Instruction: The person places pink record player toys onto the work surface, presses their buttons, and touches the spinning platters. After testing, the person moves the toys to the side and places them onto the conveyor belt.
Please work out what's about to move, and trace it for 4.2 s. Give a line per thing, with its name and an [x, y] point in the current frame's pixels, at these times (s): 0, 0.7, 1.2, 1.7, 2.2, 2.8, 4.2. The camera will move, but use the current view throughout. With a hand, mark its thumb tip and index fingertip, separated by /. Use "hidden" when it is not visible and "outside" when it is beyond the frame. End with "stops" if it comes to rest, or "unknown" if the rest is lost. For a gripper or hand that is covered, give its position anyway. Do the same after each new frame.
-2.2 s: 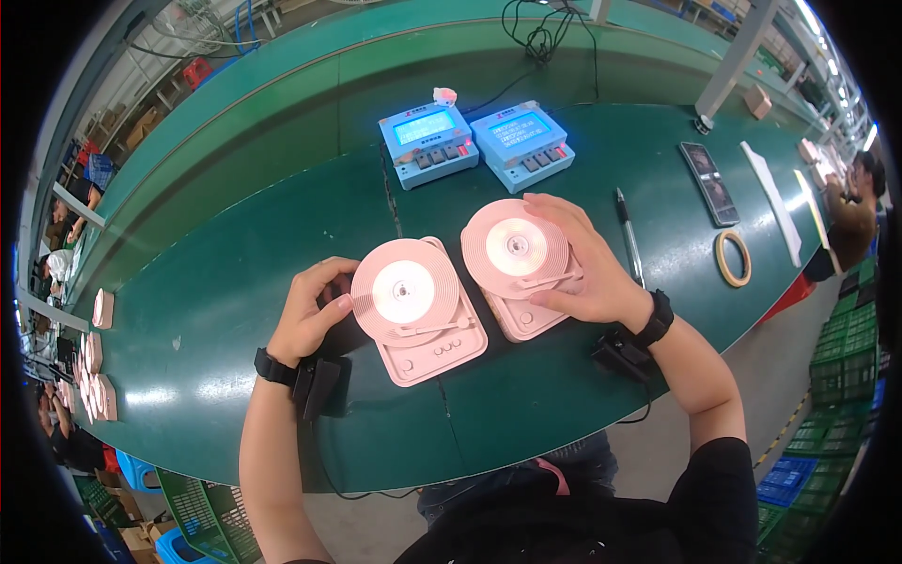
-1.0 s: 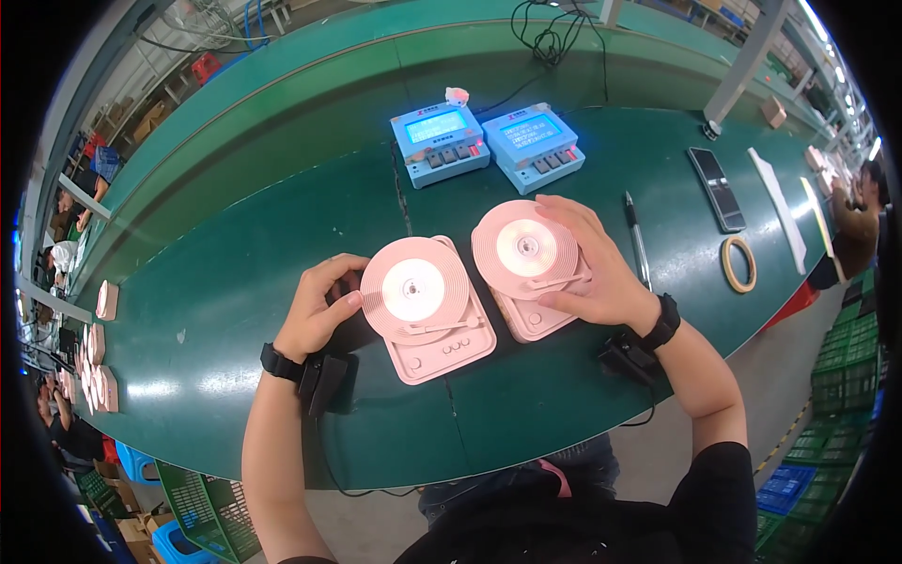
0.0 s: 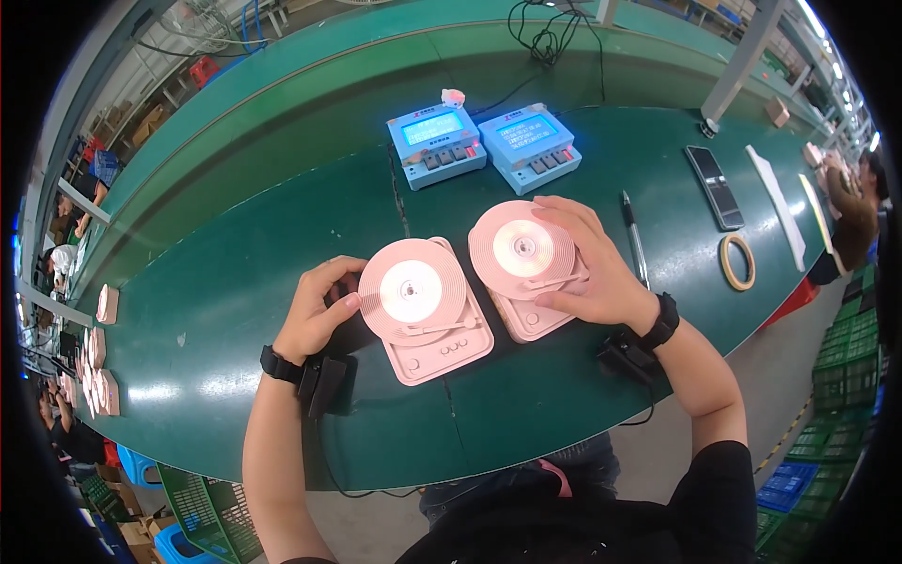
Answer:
pink record player toy: [527, 269] [527, 270] [528, 270] [527, 270] [534, 264] [538, 257] [542, 258]
left hand: [360, 301]/[368, 272] [360, 299]/[366, 273] [361, 299]/[367, 272] [358, 301]/[367, 272] [366, 292]/[373, 265] [394, 284]/[393, 261] [394, 280]/[396, 256]
right hand: [541, 303]/[537, 213] [541, 303]/[536, 214] [543, 300]/[539, 212] [544, 302]/[537, 214] [550, 294]/[546, 207] [562, 279]/[557, 197] [561, 280]/[557, 198]

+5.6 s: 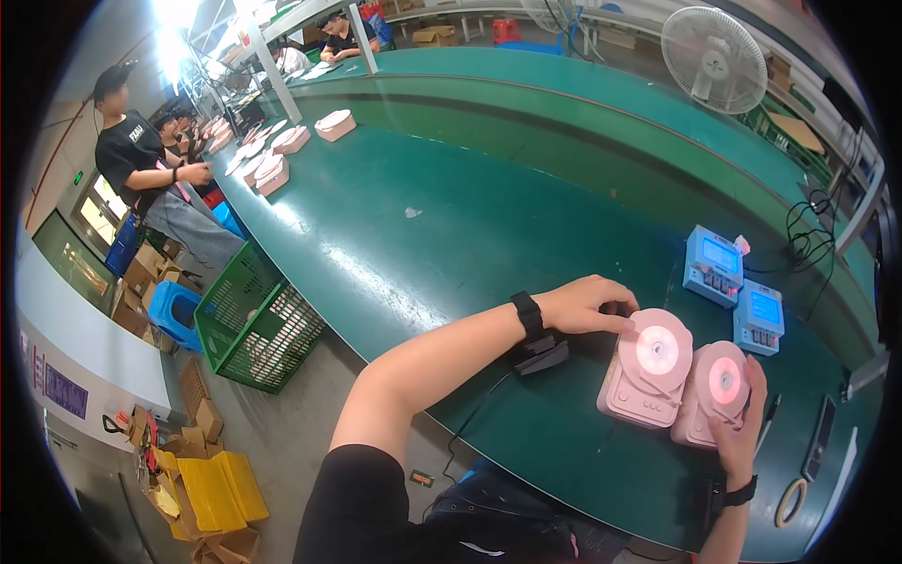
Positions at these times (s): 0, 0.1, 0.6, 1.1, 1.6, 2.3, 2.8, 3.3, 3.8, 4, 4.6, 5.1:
left hand: [630, 330]/[632, 318] [629, 330]/[632, 316] [626, 330]/[631, 315] [619, 332]/[624, 315] [621, 330]/[621, 314] [616, 329]/[619, 311] [625, 358]/[644, 311] [620, 443]/[659, 411] [626, 437]/[651, 410] [633, 434]/[654, 407] [637, 432]/[655, 406] [640, 429]/[645, 405]

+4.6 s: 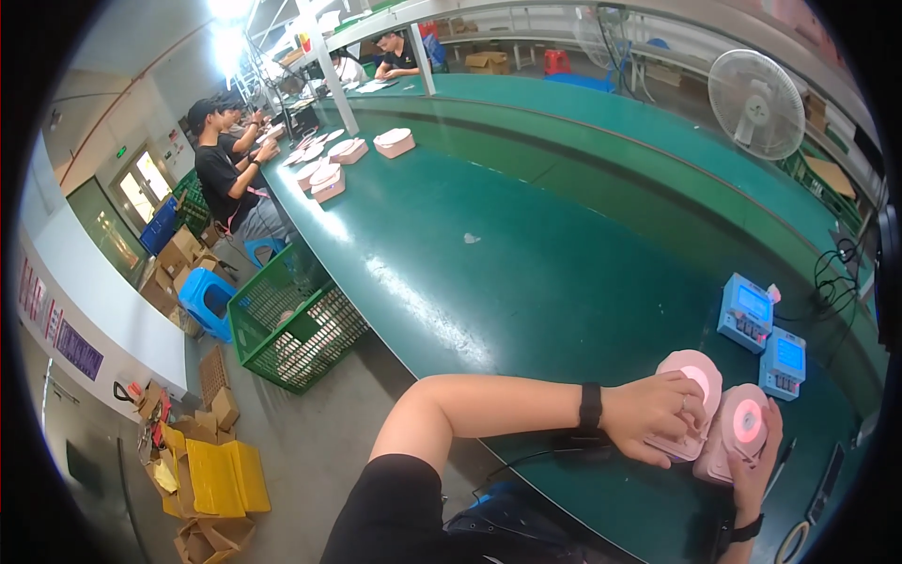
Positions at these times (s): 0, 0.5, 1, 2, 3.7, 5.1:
left hand: [660, 463]/[680, 440] [664, 461]/[671, 439] [663, 458]/[676, 438] [648, 417]/[693, 372] unknown

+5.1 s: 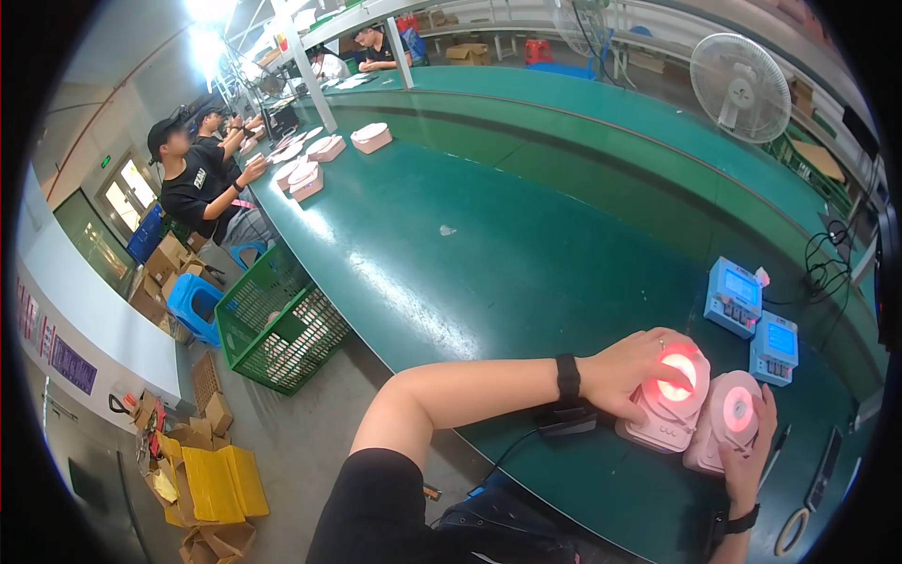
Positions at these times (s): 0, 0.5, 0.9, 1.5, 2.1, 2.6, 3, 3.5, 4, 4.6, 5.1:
left hand: [639, 420]/[685, 384] [636, 421]/[683, 385] [638, 421]/[684, 385] [638, 423]/[683, 386] [638, 422]/[682, 385] [656, 405]/[688, 358] [661, 391]/[687, 346] stops

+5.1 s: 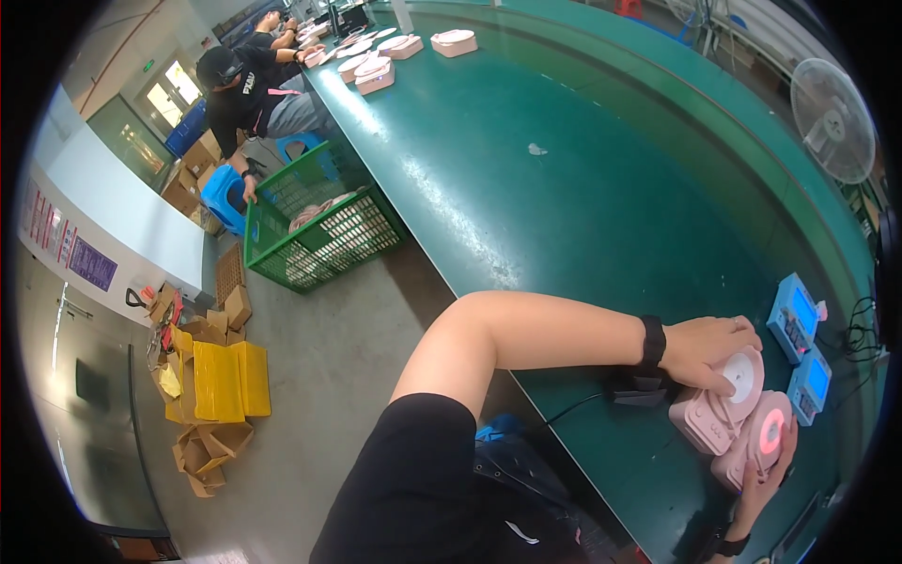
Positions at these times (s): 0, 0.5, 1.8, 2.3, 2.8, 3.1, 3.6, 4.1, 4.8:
pink record player toy: hidden [717, 395] [715, 393] [717, 394] [717, 393] [693, 421] [675, 464] [653, 512] hidden
right hand: [754, 462]/[791, 424] [752, 463]/[789, 426] [738, 464]/[783, 429] [734, 468]/[777, 431] [662, 469]/[701, 430] [660, 484]/[687, 449] [619, 518]/[670, 476] [644, 541]/[665, 535] unknown

